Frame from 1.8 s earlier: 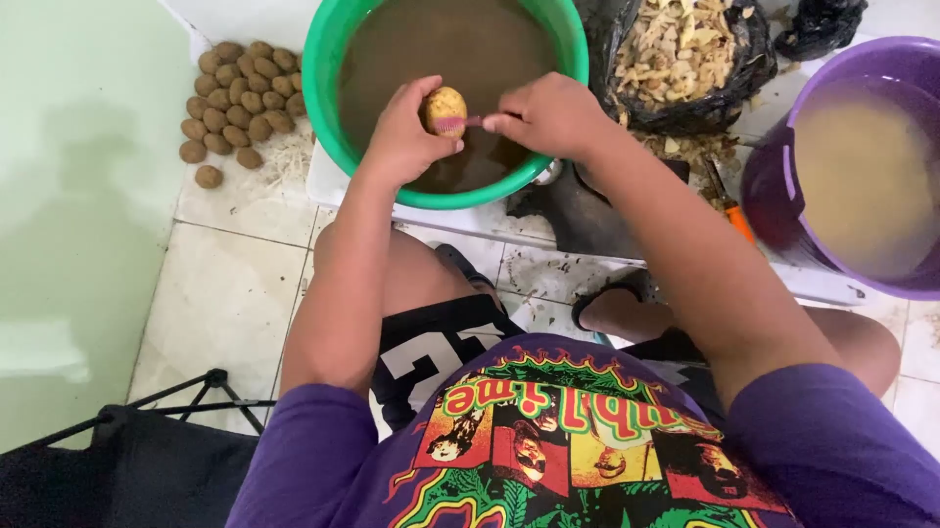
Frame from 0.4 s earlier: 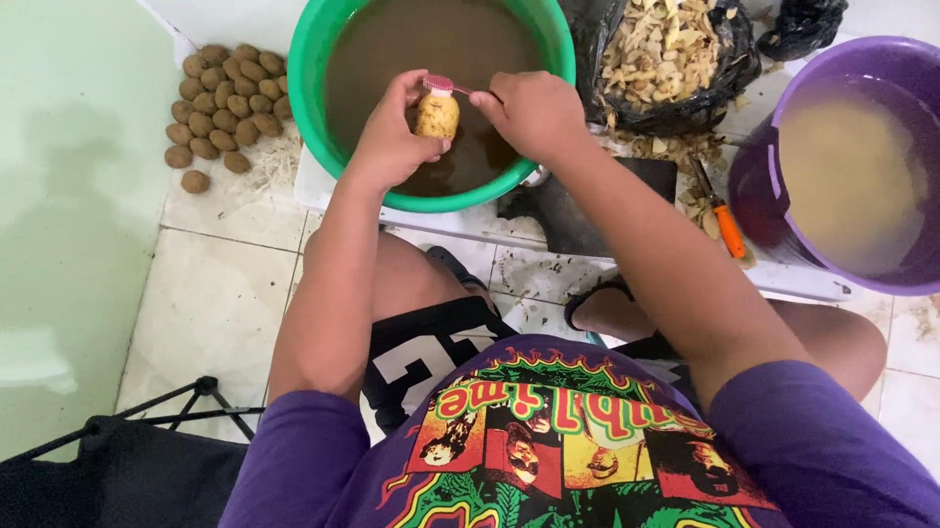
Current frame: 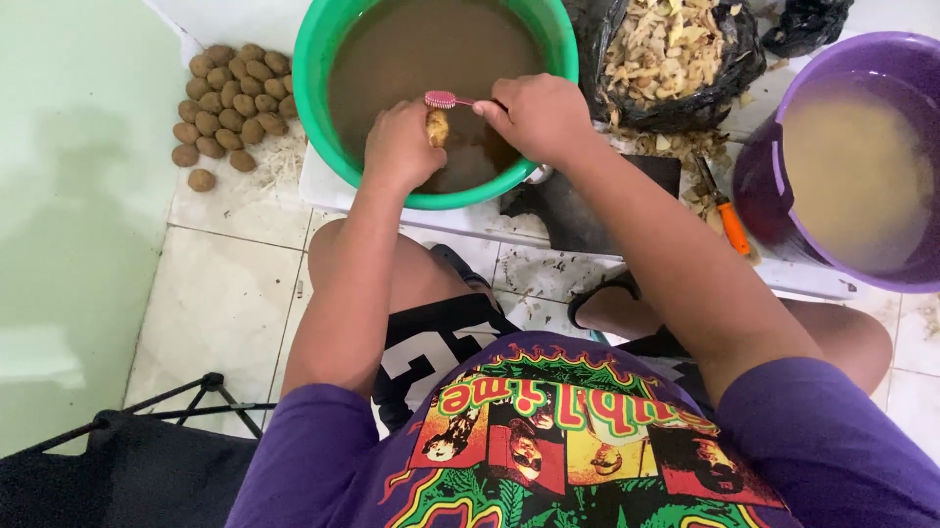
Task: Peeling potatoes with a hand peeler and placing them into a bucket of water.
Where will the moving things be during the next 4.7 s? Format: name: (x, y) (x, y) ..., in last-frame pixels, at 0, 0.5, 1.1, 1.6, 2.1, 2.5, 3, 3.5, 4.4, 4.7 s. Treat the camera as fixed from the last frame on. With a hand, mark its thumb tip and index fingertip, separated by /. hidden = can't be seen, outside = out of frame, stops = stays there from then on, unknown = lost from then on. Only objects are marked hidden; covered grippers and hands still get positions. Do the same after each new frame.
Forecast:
pale yellow potato: (435, 128) (435, 115) (439, 124) (441, 122) (432, 131) (432, 111) stops
left hand: (435, 152)/(429, 123) (443, 139)/(421, 75) (444, 146)/(436, 98) (445, 139)/(455, 122) (435, 147)/(423, 139) (449, 143)/(434, 80) (447, 141)/(434, 76) (454, 153)/(445, 94) (444, 156)/(432, 88) (441, 152)/(436, 83)

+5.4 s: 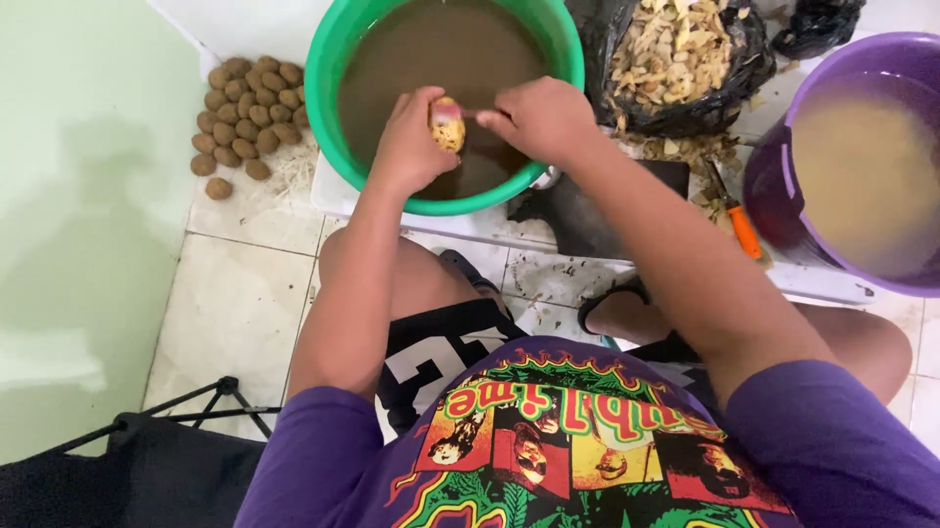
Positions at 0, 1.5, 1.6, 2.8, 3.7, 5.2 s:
pink toothbrush: (468, 113) (472, 124) (472, 121) (470, 112) (471, 109) (481, 69)
pale yellow potato: (446, 125) (447, 125) (446, 127) (443, 145) (443, 120) (442, 159)
left hand: (456, 163)/(442, 95) (456, 161)/(445, 99) (454, 158)/(442, 96) (448, 165)/(444, 126) (450, 154)/(431, 71) (457, 137)/(455, 91)
right hand: (479, 117)/(518, 124) (490, 121)/(522, 128) (490, 115)/(523, 125) (487, 109)/(520, 123) (488, 111)/(522, 120) (505, 81)/(525, 99)

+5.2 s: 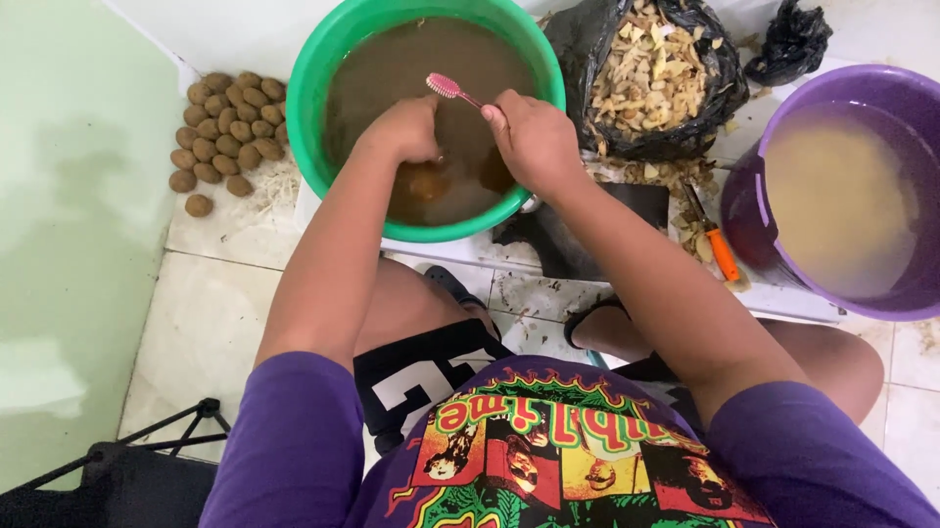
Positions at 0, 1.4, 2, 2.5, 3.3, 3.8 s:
pink toothbrush: (464, 97) (450, 163) (455, 121) (449, 146) (458, 131) (447, 155)
left hand: (441, 161)/(439, 115) (437, 178)/(417, 120) (422, 174)/(413, 120) (428, 182)/(421, 127) (431, 183)/(413, 136) (430, 181)/(420, 129)
right hand: (488, 110)/(508, 125) (467, 161)/(503, 167) (472, 125)/(497, 134) (464, 145)/(500, 155) (473, 132)/(498, 138) (462, 155)/(491, 159)

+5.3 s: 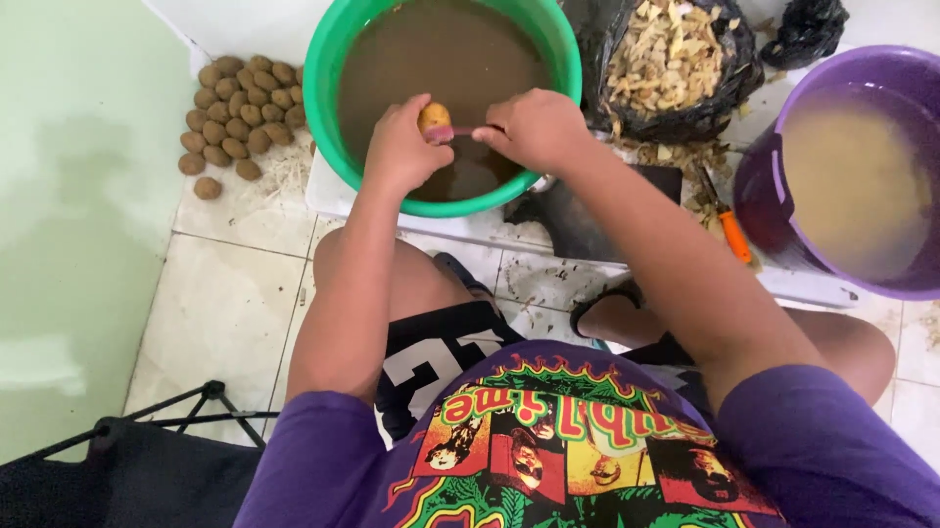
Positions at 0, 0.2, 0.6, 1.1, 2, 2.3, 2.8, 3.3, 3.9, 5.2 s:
pink toothbrush: (460, 132) (468, 121) (466, 110) (465, 113) (464, 114) (465, 114) (464, 129) (461, 135) (464, 131) (464, 128)
left hand: (443, 151)/(427, 96) (442, 162)/(426, 111) (445, 147)/(441, 110) (443, 159)/(437, 105) (449, 160)/(435, 103) (449, 160)/(433, 102) (449, 164)/(431, 109) (446, 163)/(436, 106) stops
right hand: (477, 131)/(504, 135) (482, 120)/(514, 132) (484, 113)/(512, 120) (478, 111)/(513, 126) (477, 113)/(514, 127) (479, 114)/(519, 128) (477, 125)/(514, 135) stops

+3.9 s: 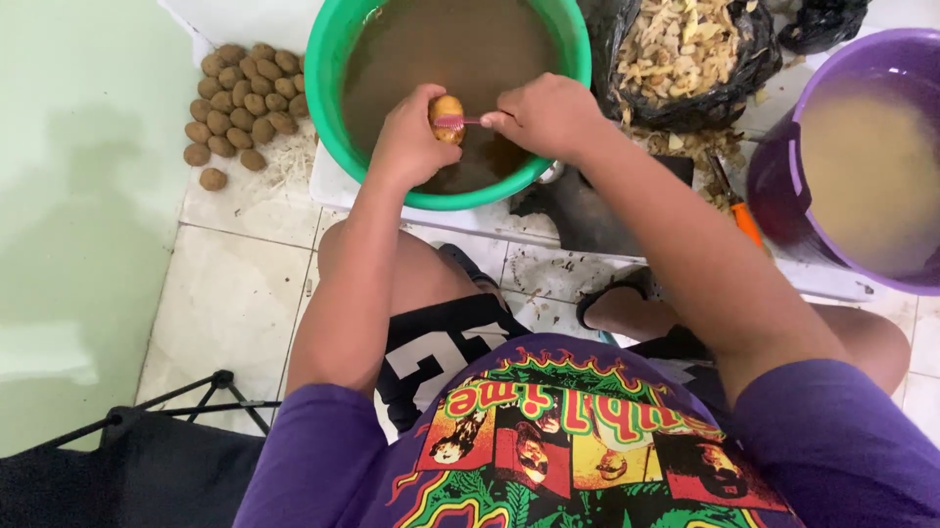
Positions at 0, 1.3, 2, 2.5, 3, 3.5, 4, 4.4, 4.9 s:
pink toothbrush: (470, 120) (470, 117) (474, 115) (470, 116) (470, 106) (469, 123) (477, 105) (471, 101) (469, 125)
golden brown potato: (446, 119) (447, 118) (445, 142) (448, 117) (442, 118) (440, 111) (445, 119) stops
left hand: (455, 153)/(444, 95) (455, 151)/(445, 91) (447, 159)/(436, 130) (456, 153)/(443, 96) (453, 148)/(436, 98) (450, 144)/(438, 92) (445, 151)/(422, 98) (464, 160)/(452, 104) (456, 161)/(448, 108)

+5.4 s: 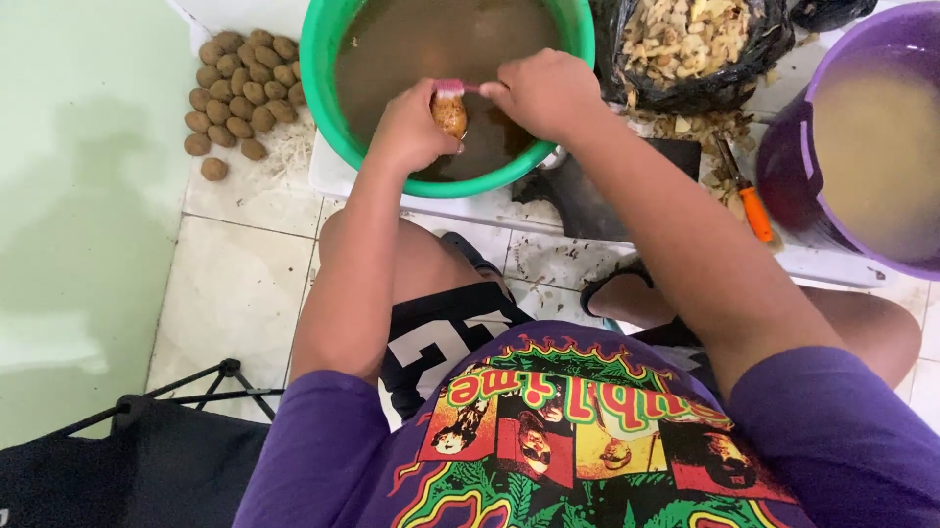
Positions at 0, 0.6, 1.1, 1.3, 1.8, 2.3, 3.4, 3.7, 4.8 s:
pink toothbrush: (470, 88) (468, 103) (476, 90) (489, 91) (466, 113) (471, 90) (474, 81) (465, 104) (472, 83)
golden brown potato: (449, 114) (448, 107) (436, 104) (436, 106) (445, 112) (447, 113) (440, 96) (444, 95) (448, 110)
left hand: (463, 153)/(448, 98) (467, 147)/(447, 93) (447, 141)/(429, 88) (446, 142)/(428, 94) (462, 151)/(439, 104) (469, 147)/(439, 110) (446, 112)/(434, 83) (452, 116)/(442, 75) (455, 140)/(450, 93)
right hand: (483, 87)/(521, 96) (483, 99)/(520, 105) (490, 86)/(524, 101) (496, 83)/(527, 103) (482, 106)/(520, 112) (485, 85)/(520, 100) (491, 79)/(519, 89) (480, 99)/(514, 104) (484, 83)/(521, 92)

